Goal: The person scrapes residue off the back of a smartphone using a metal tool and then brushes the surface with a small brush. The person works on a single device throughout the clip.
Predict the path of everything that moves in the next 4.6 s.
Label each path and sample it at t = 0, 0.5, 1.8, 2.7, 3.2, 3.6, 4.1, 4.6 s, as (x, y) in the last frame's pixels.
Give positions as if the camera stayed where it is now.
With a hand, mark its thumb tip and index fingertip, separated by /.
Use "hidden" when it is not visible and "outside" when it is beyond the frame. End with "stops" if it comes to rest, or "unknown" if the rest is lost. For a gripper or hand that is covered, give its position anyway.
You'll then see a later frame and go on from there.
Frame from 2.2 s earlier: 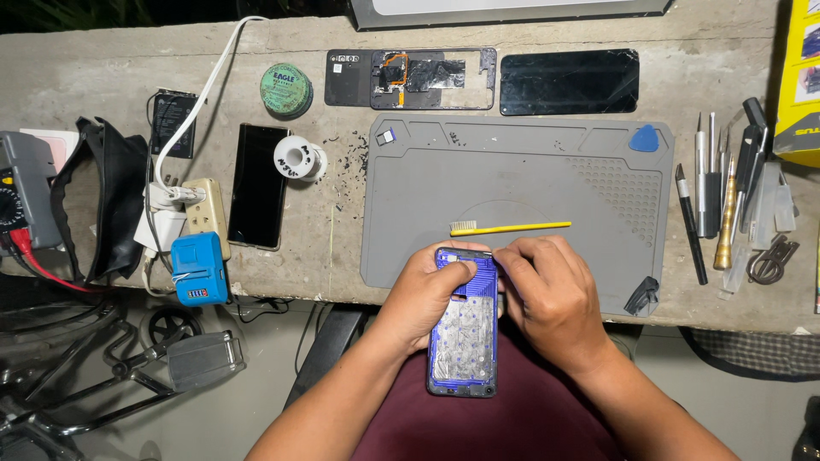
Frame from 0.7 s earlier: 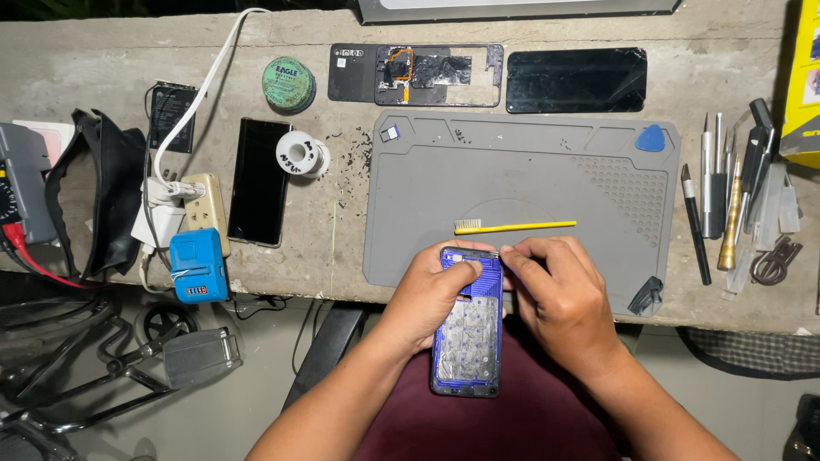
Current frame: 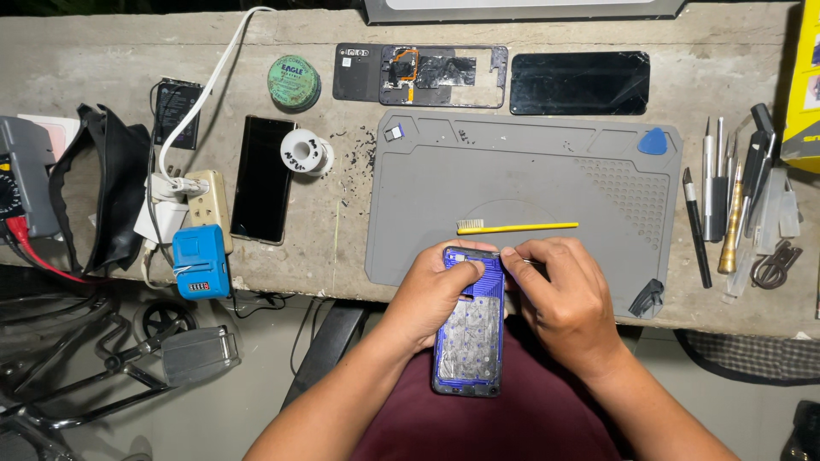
thin metal scraping tool: (523, 259) (520, 255) (521, 257) (516, 254) (515, 253) (515, 253) (507, 253) (508, 253)

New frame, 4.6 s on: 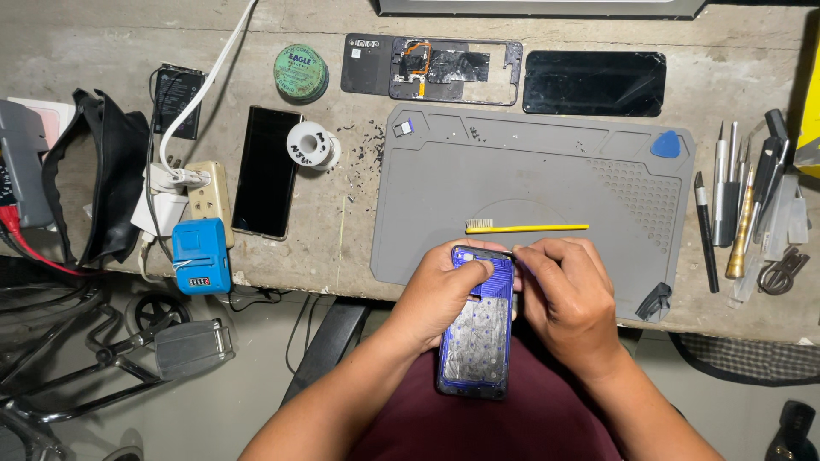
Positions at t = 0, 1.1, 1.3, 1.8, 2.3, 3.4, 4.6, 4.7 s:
blue smartphone frame: (477, 323) (476, 322) (476, 321) (478, 322) (478, 321) (498, 281) (543, 240) (547, 240)
thin metal scraping tool: (519, 256) (530, 258) (527, 255) hidden hidden (594, 253) stops
left hand: (500, 270)/(516, 251) (497, 272)/(513, 252) (497, 273)/(510, 252) (494, 270)/(508, 251) (496, 269)/(509, 249) (522, 227)/(528, 195) (561, 242)/(561, 249) (556, 242)/(556, 254)
right hand: (529, 256)/(517, 252) (513, 260)/(514, 258) (512, 255)/(512, 255) (520, 259)/(514, 252) (523, 258)/(512, 252) (594, 251)/(593, 239) (584, 250)/(585, 245) (580, 254)/(582, 247)

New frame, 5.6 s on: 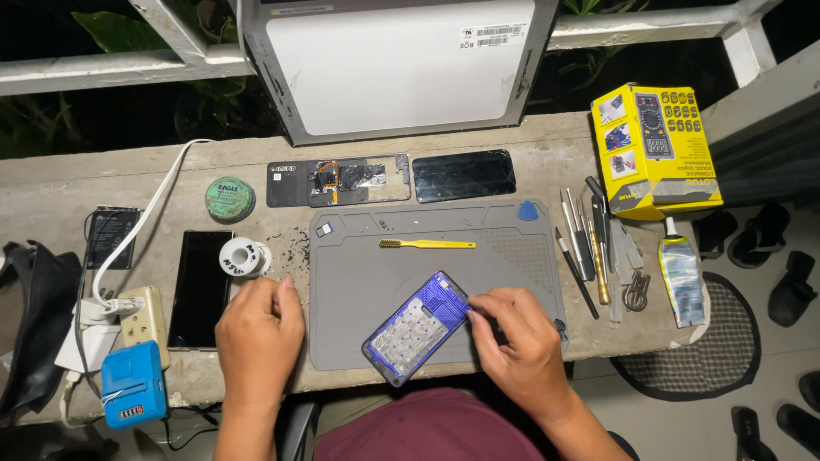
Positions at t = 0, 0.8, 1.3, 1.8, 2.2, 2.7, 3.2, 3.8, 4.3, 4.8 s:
blue smartphone frame: (418, 328) (429, 317) (446, 310) (457, 315) stops
left hand: (287, 282)/(277, 320) (451, 340)/(436, 288) (457, 345)/(443, 277) (465, 357)/(438, 282) (472, 360)/(435, 282) stops
right hand: (475, 310)/(472, 300) (489, 315)/(485, 302) (490, 313)/(485, 303) (493, 313)/(488, 308) (489, 311)/(485, 306) (488, 308)/(484, 303) (486, 307)/(481, 300) stops

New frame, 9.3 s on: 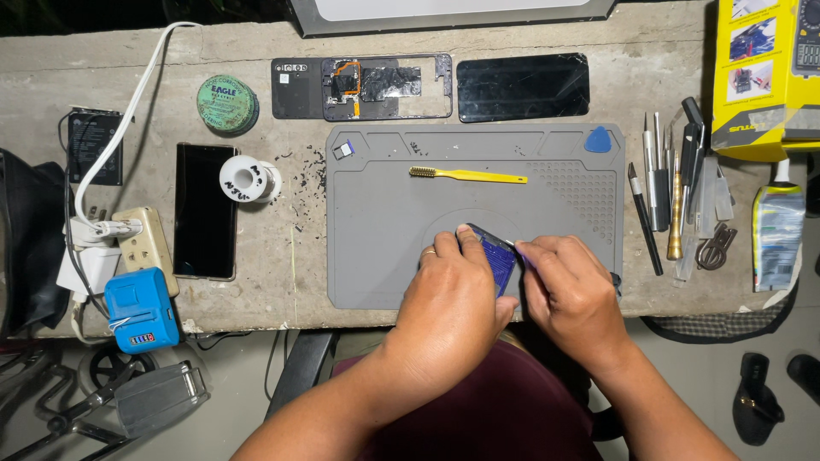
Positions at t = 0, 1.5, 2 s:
right hand: (540, 257)/(522, 245) (523, 260)/(514, 242) (527, 260)/(515, 242)

